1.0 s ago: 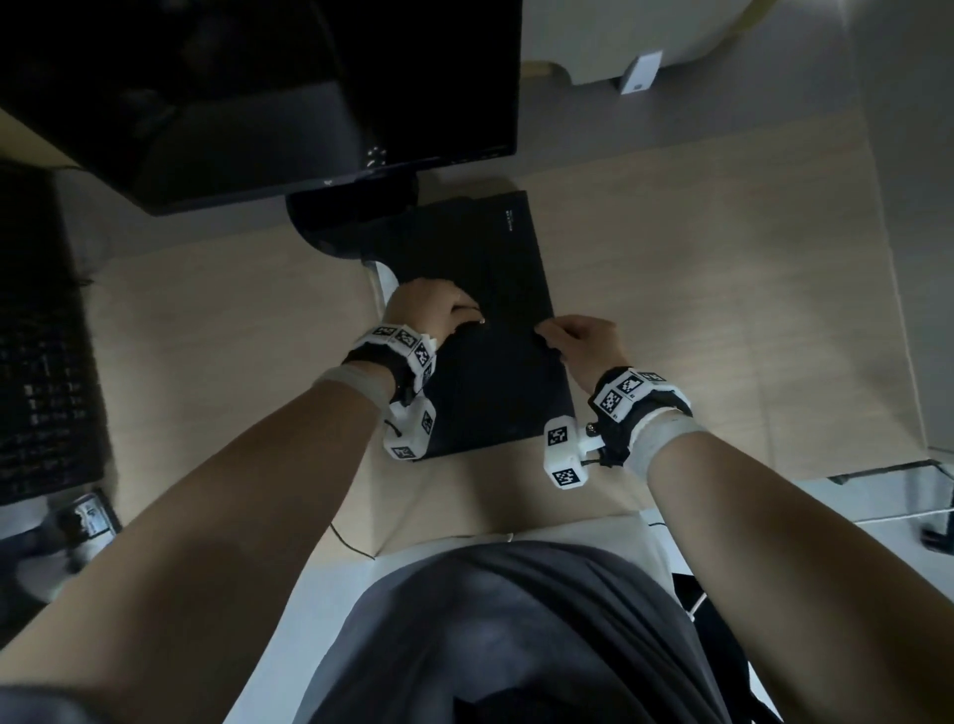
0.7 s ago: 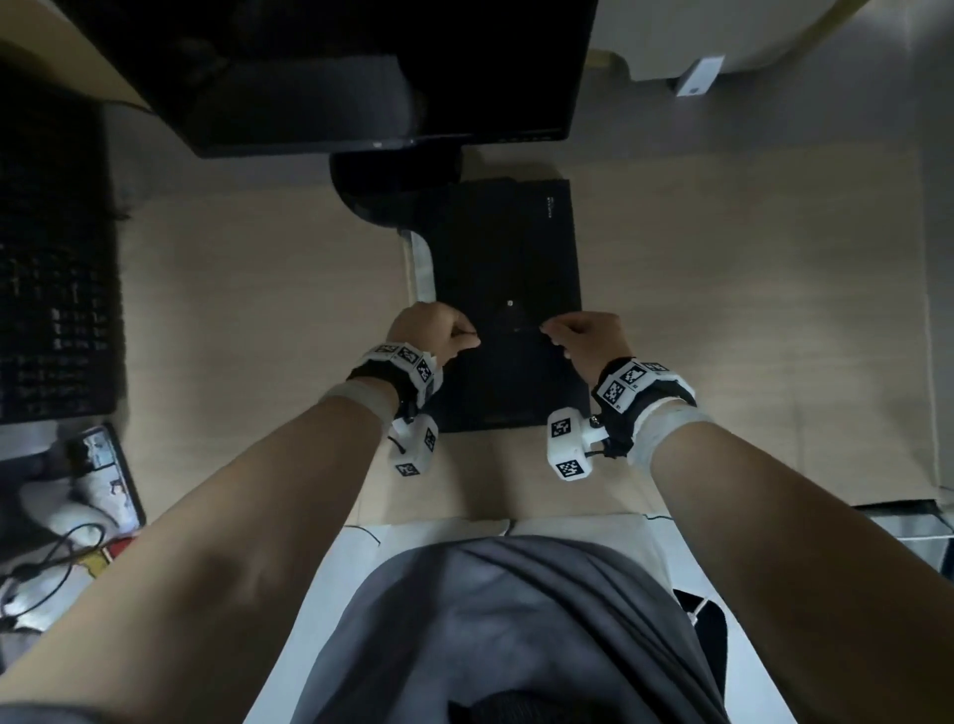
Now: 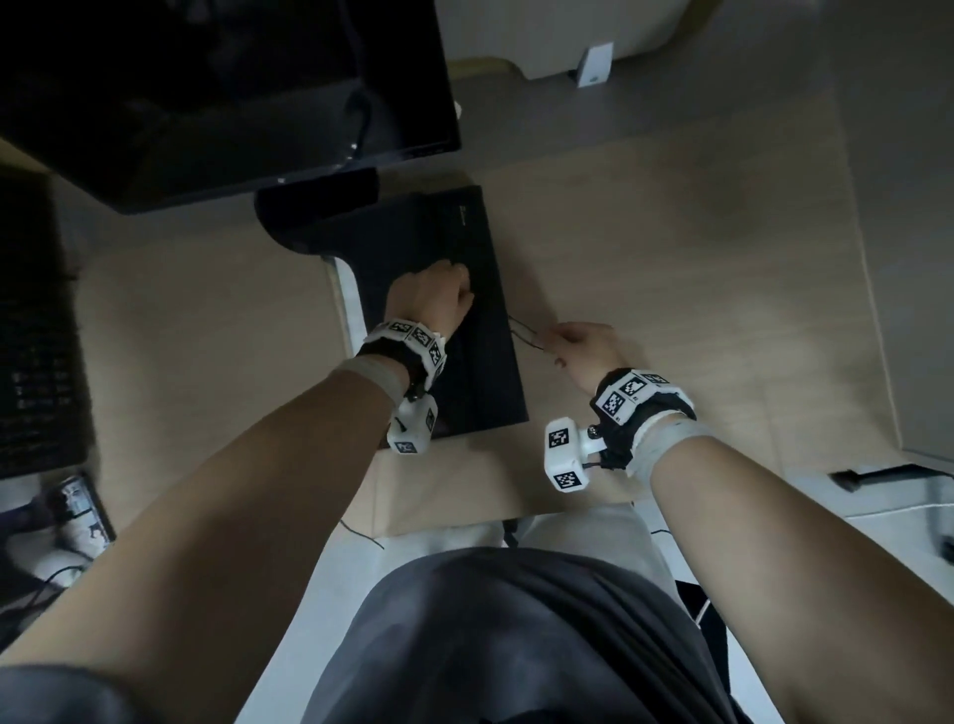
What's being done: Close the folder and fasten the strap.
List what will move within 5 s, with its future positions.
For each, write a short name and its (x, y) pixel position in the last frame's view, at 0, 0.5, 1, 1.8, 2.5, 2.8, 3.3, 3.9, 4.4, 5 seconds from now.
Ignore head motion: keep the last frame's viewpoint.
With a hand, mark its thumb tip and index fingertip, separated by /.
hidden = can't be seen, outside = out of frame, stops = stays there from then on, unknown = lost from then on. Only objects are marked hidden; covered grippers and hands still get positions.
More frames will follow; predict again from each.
black document folder: (429, 313) (429, 313) (429, 313) (429, 313) (429, 313) (429, 313) (429, 313) (431, 316) (456, 329) (664, 238)
thin black fastening cord: (523, 333) (450, 314) (462, 340) (450, 304) (494, 338) (486, 315) (458, 310) (510, 302) (546, 325) (788, 226)
left hand: (474, 288)/(464, 289) (410, 285)/(406, 281) (431, 344)/(428, 342) (420, 289)/(420, 285) (462, 322)/(461, 320) (458, 307)/(458, 302) (430, 277)/(425, 277) (370, 313)/(320, 292) (396, 344)/(360, 339) (608, 262)/(557, 253)
right hand: (544, 333)/(545, 346) (476, 310)/(474, 317) (475, 346)/(476, 357) (472, 300)/(470, 307) (506, 357)/(507, 366) (500, 320)/(501, 327) (470, 310)/(470, 315) (502, 329)/(530, 320) (503, 368)/(526, 371) (739, 271)/(758, 276)

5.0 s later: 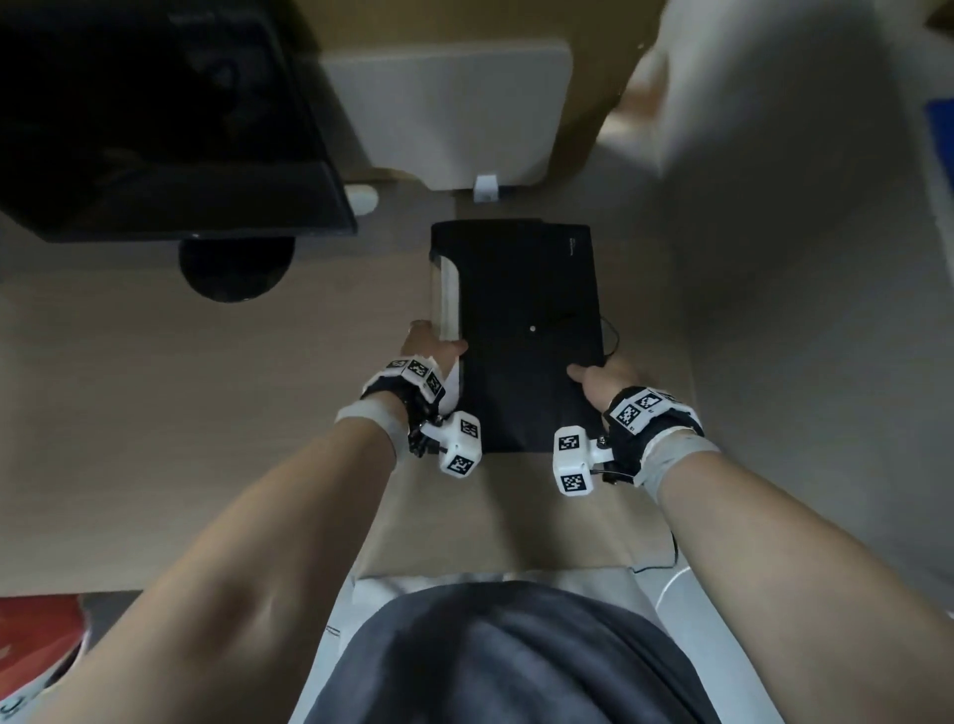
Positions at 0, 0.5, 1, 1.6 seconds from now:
black document folder: (520, 331) (588, 290) (600, 283) (610, 275)
thin black fastening cord: (611, 336) (675, 293) hidden hidden
left hand: (463, 344)/(428, 331) (529, 305)/(508, 300) (539, 293)/(526, 312) (548, 285)/(535, 309)
right hand: (571, 367)/(595, 374) (640, 328)/(660, 327) (596, 324)/(609, 318) (599, 309)/(620, 294)

